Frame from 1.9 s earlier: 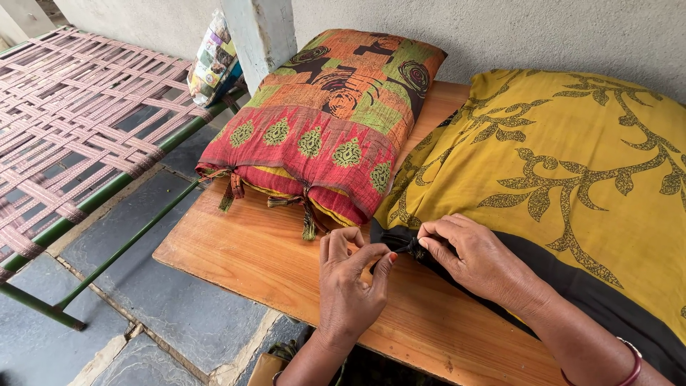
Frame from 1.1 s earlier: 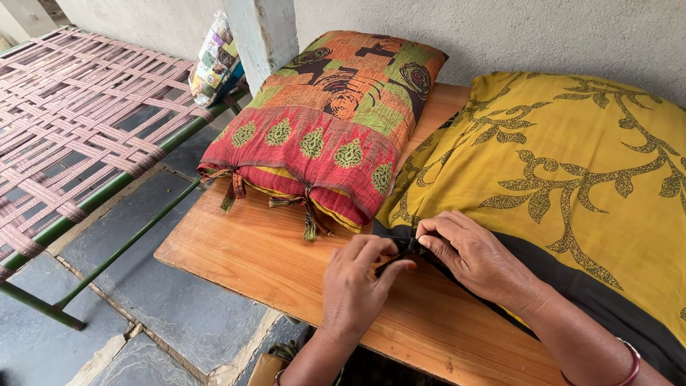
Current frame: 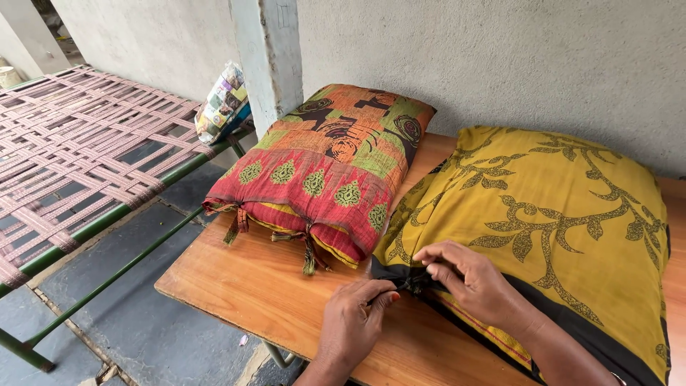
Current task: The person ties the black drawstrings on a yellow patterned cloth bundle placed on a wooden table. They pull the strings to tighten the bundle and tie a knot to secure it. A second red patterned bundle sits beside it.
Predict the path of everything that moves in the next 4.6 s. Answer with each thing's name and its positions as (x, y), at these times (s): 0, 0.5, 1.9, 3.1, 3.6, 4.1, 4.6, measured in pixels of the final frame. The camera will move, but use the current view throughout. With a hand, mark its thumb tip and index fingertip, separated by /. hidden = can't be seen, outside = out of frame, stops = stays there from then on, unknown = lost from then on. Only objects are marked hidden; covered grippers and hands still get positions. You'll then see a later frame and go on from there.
yellow leaf-patterned cloth bundle with black ties: (536, 238) (532, 236) (527, 236) (514, 239) (528, 242) (545, 250) (548, 248)
left hand: (393, 295)/(390, 288) (395, 296)/(394, 290) (390, 296)/(391, 293) (380, 282)/(379, 273) (518, 372)/(555, 366) (514, 361)/(529, 355) (521, 373)/(533, 366)
right hand: (429, 271)/(419, 260) (421, 298)/(424, 283) (432, 275)/(421, 264) (516, 293)/(512, 284) outside/(569, 371) outside/(599, 370) (593, 350)/(599, 334)

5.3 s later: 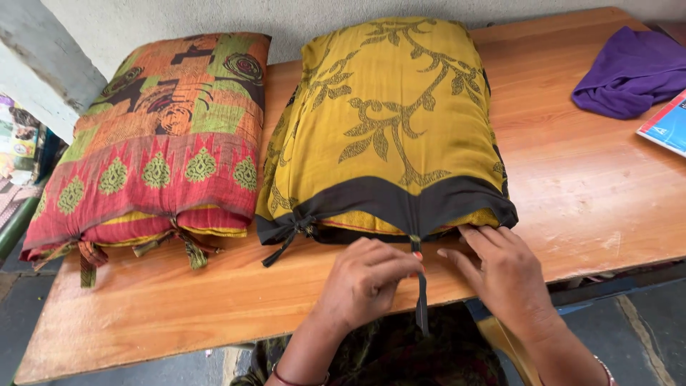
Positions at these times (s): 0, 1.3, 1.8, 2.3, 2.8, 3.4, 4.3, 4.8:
yellow leaf-patterned cloth bundle with black ties: (391, 131) (385, 133) (393, 134) (395, 133) (391, 129) (377, 132) (382, 131) (384, 131)
left hand: (399, 272)/(417, 268) (413, 288)/(428, 279) (394, 265)/(423, 243) (413, 262)/(409, 235) (411, 250)/(411, 240) (410, 268)/(420, 245) (413, 262)/(418, 249) (416, 258)/(415, 247)
right hand: (446, 257)/(464, 229) (447, 279)/(449, 264) (435, 277)/(444, 266) (439, 253)/(425, 237) (428, 256)/(437, 237) (455, 265)/(452, 246) (438, 267)/(444, 254) (433, 287)/(440, 270)

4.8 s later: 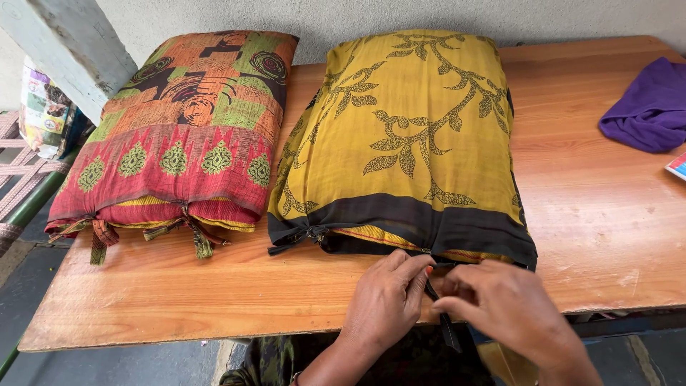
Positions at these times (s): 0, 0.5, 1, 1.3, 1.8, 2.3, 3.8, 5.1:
left hand: (426, 272)/(427, 261) (427, 275)/(426, 260) (422, 270)/(423, 262) (427, 268)/(422, 262) (425, 269)/(425, 260) (412, 254)/(421, 245) (424, 265)/(443, 249) (426, 265)/(424, 234)
right hand: (440, 303)/(448, 287) (444, 263)/(443, 251) (436, 285)/(440, 262) (447, 274)/(447, 249) (448, 278)/(456, 259) (452, 293)/(458, 278) (459, 255)/(456, 234) (445, 260)/(438, 241)

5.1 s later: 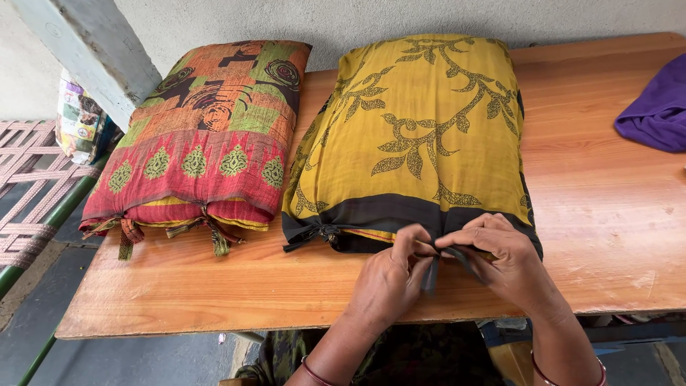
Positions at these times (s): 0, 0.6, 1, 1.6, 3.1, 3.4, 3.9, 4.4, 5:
left hand: (430, 262)/(429, 231) (430, 257)/(433, 242) (420, 248)/(427, 240) (425, 256)/(428, 245) (433, 261)/(431, 244) (436, 261)/(432, 245) (435, 258)/(439, 245) (436, 257)/(440, 252) (431, 254)/(435, 244)
right hand: (450, 257)/(443, 239) (435, 266)/(440, 237) (443, 261)/(436, 243) (441, 279)/(431, 271) (446, 236)/(451, 223) (445, 238)/(446, 226) (453, 267)/(454, 247) (449, 263)/(456, 251) (445, 265)/(450, 253)

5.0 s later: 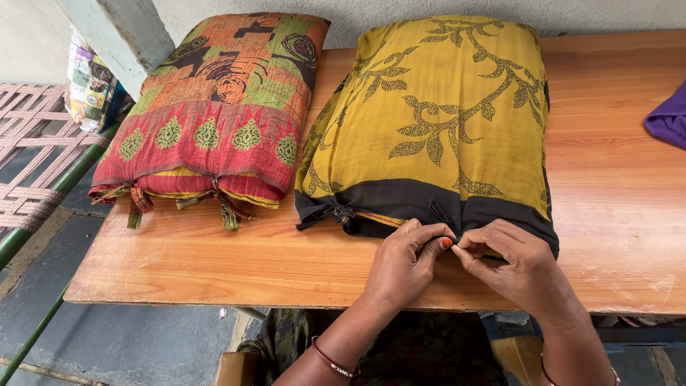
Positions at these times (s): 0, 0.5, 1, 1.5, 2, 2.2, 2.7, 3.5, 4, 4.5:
yellow leaf-patterned cloth bundle with black ties: (434, 130) (434, 130) (433, 130) (436, 130) (435, 132) (435, 131) (439, 131) (430, 145) (440, 141) (434, 157)
left hand: (446, 243)/(450, 233) (442, 241)/(450, 239) (446, 245)/(447, 241) (440, 237)/(439, 238) (445, 243)/(440, 239) (441, 242)/(437, 241) (438, 231)/(432, 221) (362, 217)/(346, 181) (310, 222)/(316, 217) (314, 189)/(300, 170)
right hand: (459, 255)/(465, 243) (454, 255)/(460, 244) (464, 262)/(464, 246) (467, 270)/(468, 252) (466, 260)/(471, 247) (462, 266)/(477, 263) (461, 269)/(474, 257) (514, 241)/(538, 211) (557, 287)/(561, 278) (545, 214)/(568, 187)

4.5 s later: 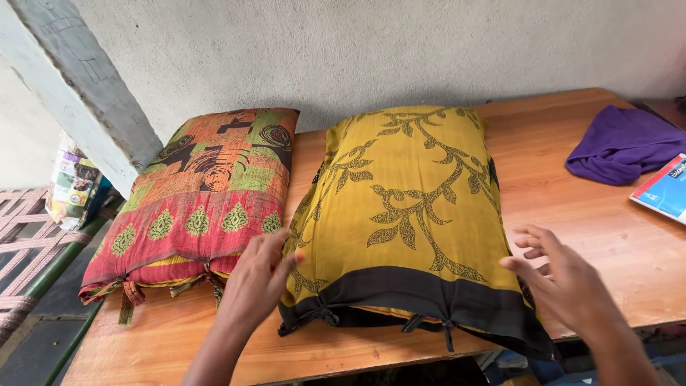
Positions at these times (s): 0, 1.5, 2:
yellow leaf-patterned cloth bundle with black ties: (405, 220) (458, 186) (440, 217)
left hand: (302, 261)/(288, 245) (327, 185)/(312, 179) (333, 178)/(311, 137)
right hand: (506, 262)/(521, 236) (518, 191)/(513, 186) (447, 141)/(444, 115)

